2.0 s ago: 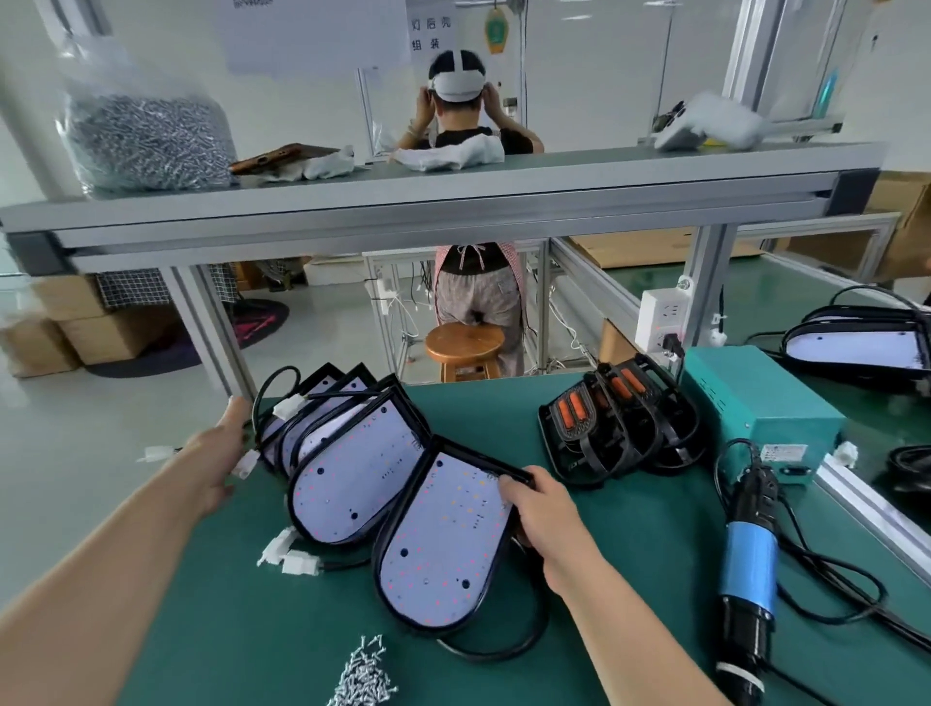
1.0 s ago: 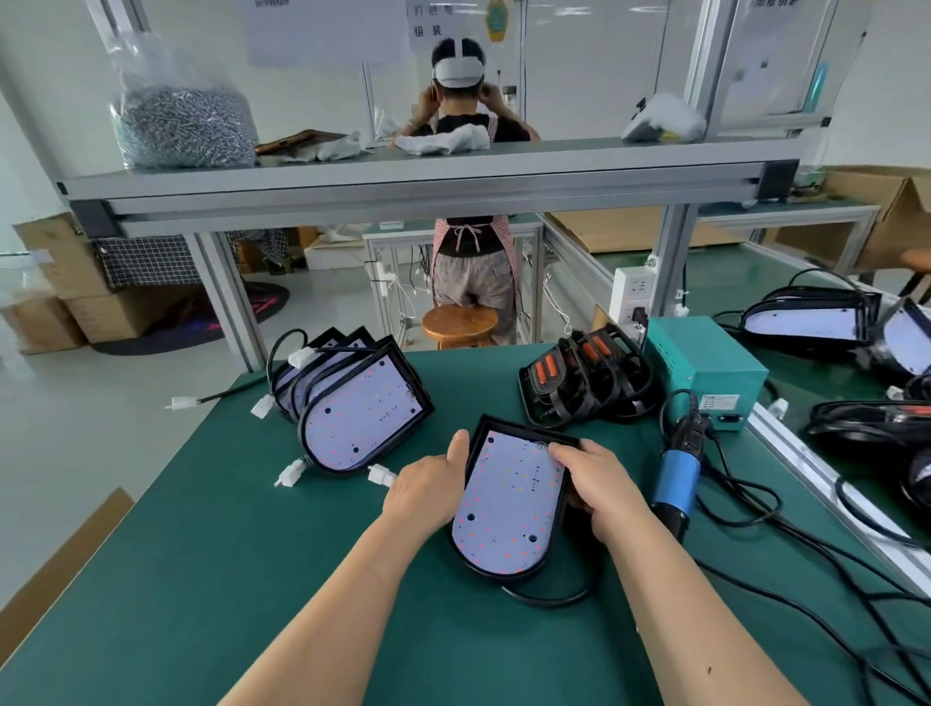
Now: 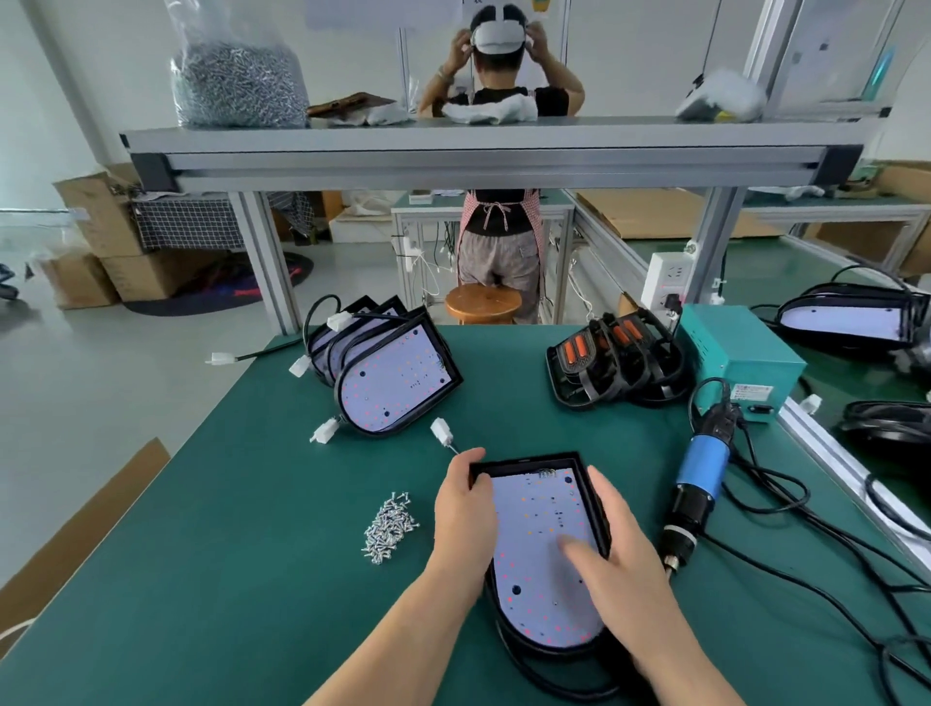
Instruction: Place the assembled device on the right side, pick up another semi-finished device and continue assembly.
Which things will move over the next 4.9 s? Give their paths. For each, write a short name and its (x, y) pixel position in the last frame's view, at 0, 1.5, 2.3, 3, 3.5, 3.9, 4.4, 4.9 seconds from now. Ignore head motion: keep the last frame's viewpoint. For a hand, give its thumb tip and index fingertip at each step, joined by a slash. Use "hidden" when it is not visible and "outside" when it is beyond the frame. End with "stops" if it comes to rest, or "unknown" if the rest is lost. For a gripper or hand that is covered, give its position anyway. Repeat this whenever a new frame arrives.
black lamp housing with white LED board and cable: (541, 553) (560, 498) (561, 520) (557, 531) (535, 545) (520, 550) (559, 544) (559, 544)
black cover frame with orange strips: (579, 365) (578, 357) (556, 499) (550, 512) (534, 517) (533, 513) (554, 512) (554, 512)
left hand: (477, 476)/(486, 446) (494, 481)/(513, 454) (500, 452)/(511, 450) (503, 481)/(507, 440) (489, 479)/(499, 440) (482, 460)/(479, 435) (400, 482)/(401, 482) (400, 478)/(393, 492)
right hand: (565, 539)/(577, 462) (625, 386)/(636, 386) (616, 549)/(599, 496) (599, 548)/(599, 484) (582, 565)/(568, 530) (522, 606)/(528, 522) stops

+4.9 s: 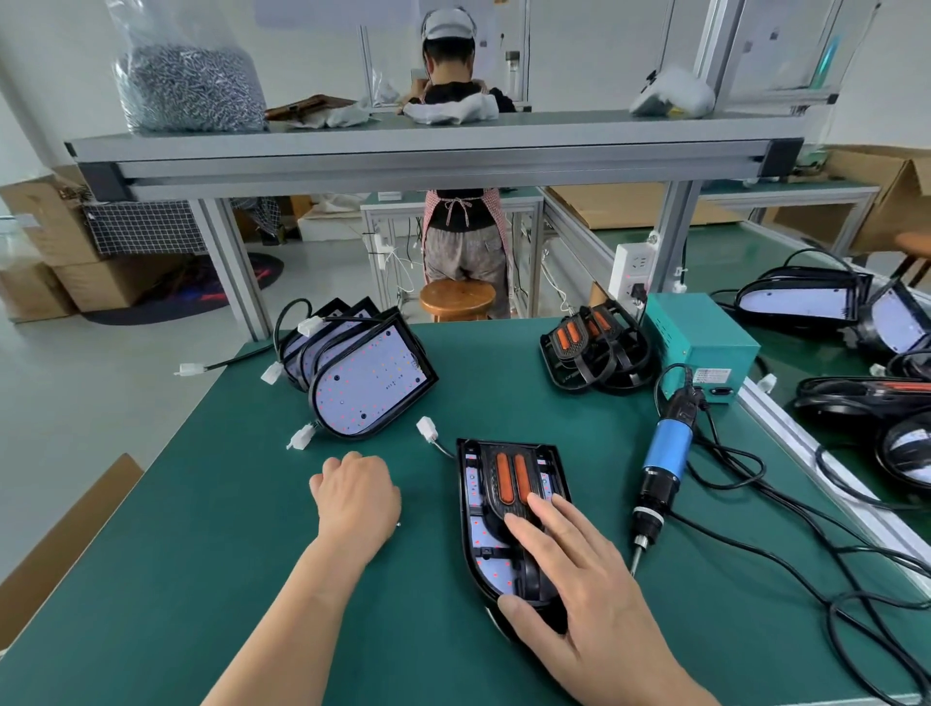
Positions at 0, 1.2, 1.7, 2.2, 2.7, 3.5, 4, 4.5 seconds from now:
blue and black electric screwdriver: (668, 450) (667, 450) (683, 444) (690, 421) (717, 390) (721, 405) (728, 417) (721, 385)
left hand: (381, 479)/(373, 494) (444, 480)/(455, 473) (441, 479)/(450, 472) (476, 459)/(487, 453) (534, 486)/(538, 475) (539, 499)/(543, 489) (551, 499)/(548, 490) (547, 497)/(549, 452)
right hand: (505, 592)/(510, 519) (625, 467)/(692, 436) (655, 462)/(669, 465) (690, 380)/(645, 374) (688, 340)/(694, 357) (690, 358)/(706, 370) (737, 373)/(722, 381) (685, 348)/(699, 354)

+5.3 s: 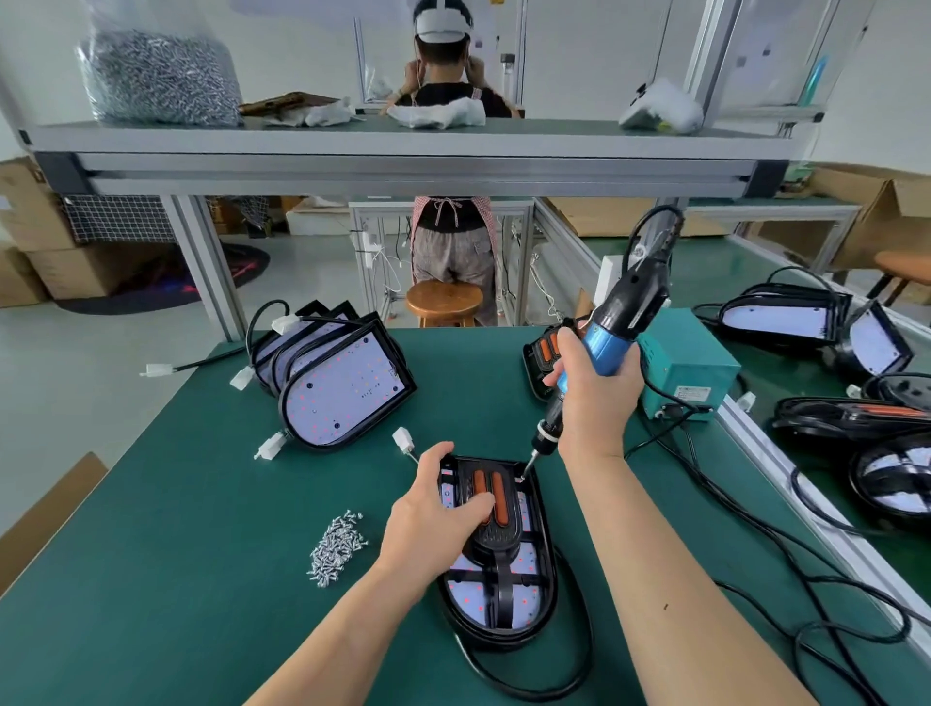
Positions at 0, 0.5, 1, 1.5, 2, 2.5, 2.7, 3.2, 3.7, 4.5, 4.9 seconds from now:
blue and black electric screwdriver: (602, 346) (590, 348) (578, 344) (580, 350) (554, 352) (630, 357) (671, 431) (648, 488) (650, 488) (676, 490) (673, 490)
left hand: (488, 493)/(457, 444) (486, 492)/(457, 445) (487, 489)/(457, 444) (487, 490)/(457, 446) (486, 491)/(456, 446) (485, 491)/(455, 445) (486, 490)/(454, 441) (440, 466)/(429, 472) (363, 500)/(351, 508) (540, 523)/(562, 524) (539, 525)/(560, 528)
right hand: (565, 332)/(583, 334) (553, 334)/(569, 337) (539, 336)/(555, 335) (539, 342)/(555, 340) (515, 352)/(530, 345) (589, 331)/(610, 330) (650, 390)/(654, 402) (667, 448)/(635, 445) (667, 448)/(641, 446) (706, 453)/(676, 453) (712, 455)/(680, 455)

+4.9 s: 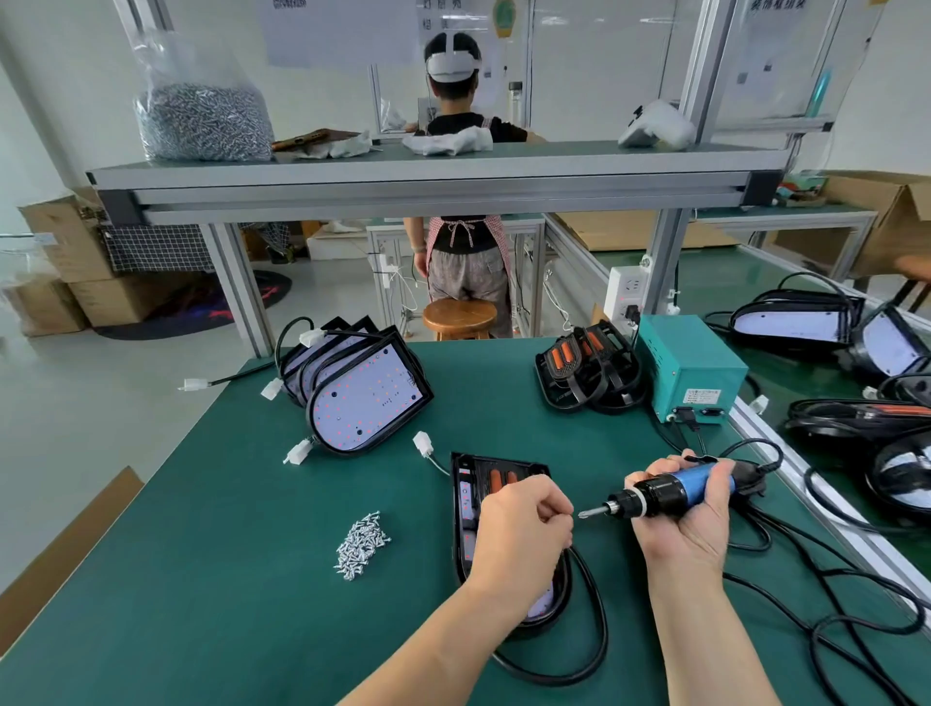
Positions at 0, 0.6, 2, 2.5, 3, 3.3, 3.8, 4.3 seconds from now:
blue and black electric screwdriver: (684, 488) (687, 486) (672, 481) (658, 426) (634, 425) (613, 425) (593, 423) (591, 426)
left hand: (552, 518)/(571, 519) (560, 517)/(574, 527) (515, 509)/(483, 493) (511, 509)/(485, 495) (514, 513)/(485, 492) stops
right hand: (720, 452)/(689, 453) (719, 452)/(683, 454) (690, 441)/(664, 450) (647, 386)/(643, 393) (613, 388)/(614, 395) (593, 395)/(594, 399) (553, 412)/(560, 391) (546, 420)/(562, 417)

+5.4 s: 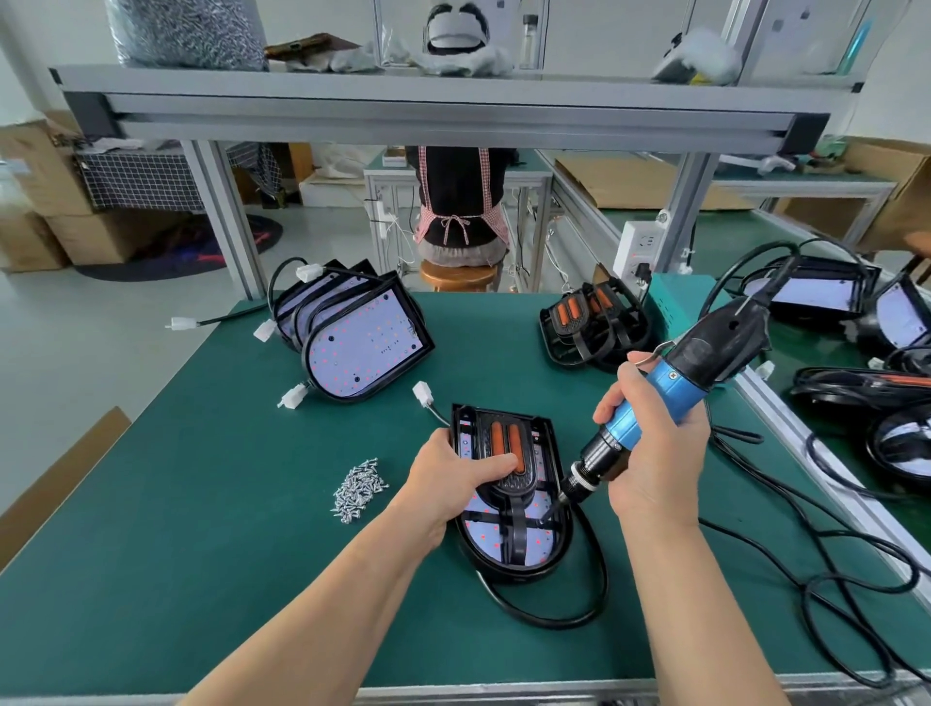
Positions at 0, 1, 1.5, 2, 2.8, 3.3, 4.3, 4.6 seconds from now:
blue and black electric screwdriver: (662, 396) (642, 441) (640, 443) (653, 443) (653, 443) (655, 444) (643, 437) (620, 415)
left hand: (516, 460)/(483, 440) (406, 429)/(411, 440) (377, 475)/(385, 474) (521, 474)/(533, 476) (526, 474)/(538, 475) (526, 476)/(537, 478) (478, 418)/(439, 417) (508, 446)/(476, 446)
right hand: (621, 369)/(633, 366) (673, 407)/(639, 407) (677, 409)/(645, 413) (693, 414)/(656, 414) (694, 413)/(656, 413) (692, 413)/(655, 415) (680, 406)/(639, 405) (650, 375)/(613, 379)

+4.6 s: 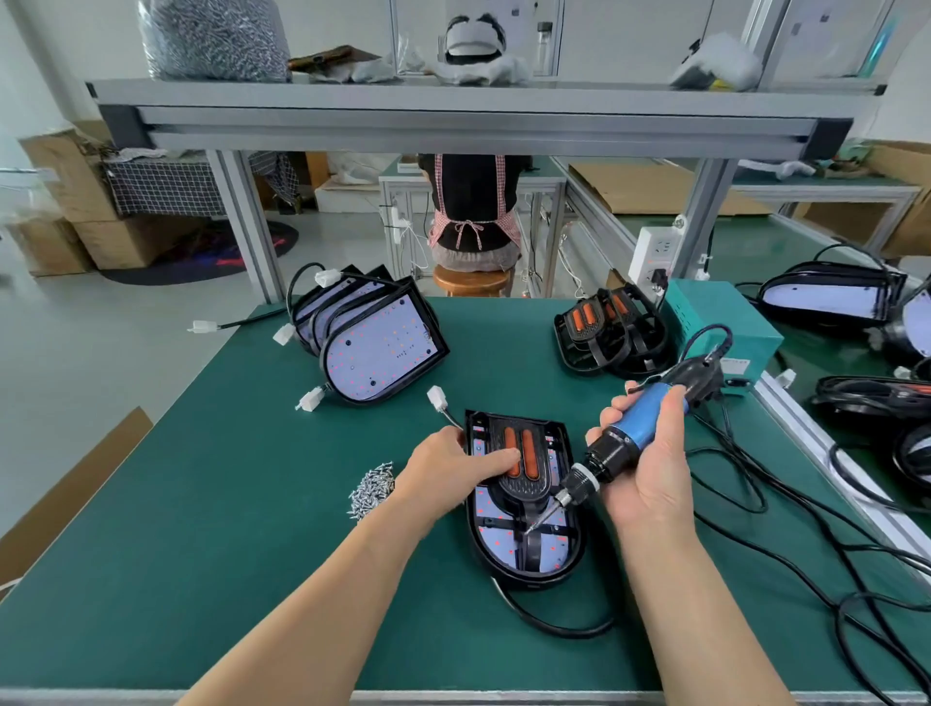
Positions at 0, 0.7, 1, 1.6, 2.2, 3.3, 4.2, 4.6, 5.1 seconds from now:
blue and black electric screwdriver: (637, 422) (569, 369) (563, 369) (544, 364) (518, 368) (658, 376) (640, 437) stops
left hand: (523, 452)/(490, 451) (520, 452)/(490, 453) (517, 448)/(489, 451) (508, 452)/(485, 452) (485, 456)/(477, 457) (517, 449)/(489, 449) (402, 454)/(389, 436) (391, 480)/(388, 466) (380, 471)/(383, 479)
right hand: (668, 382)/(629, 386) (563, 324)/(554, 329) (556, 325)/(542, 333) (501, 348)/(513, 341) (469, 371)/(485, 363) (660, 325)/(649, 341) (671, 405)/(645, 409) stops

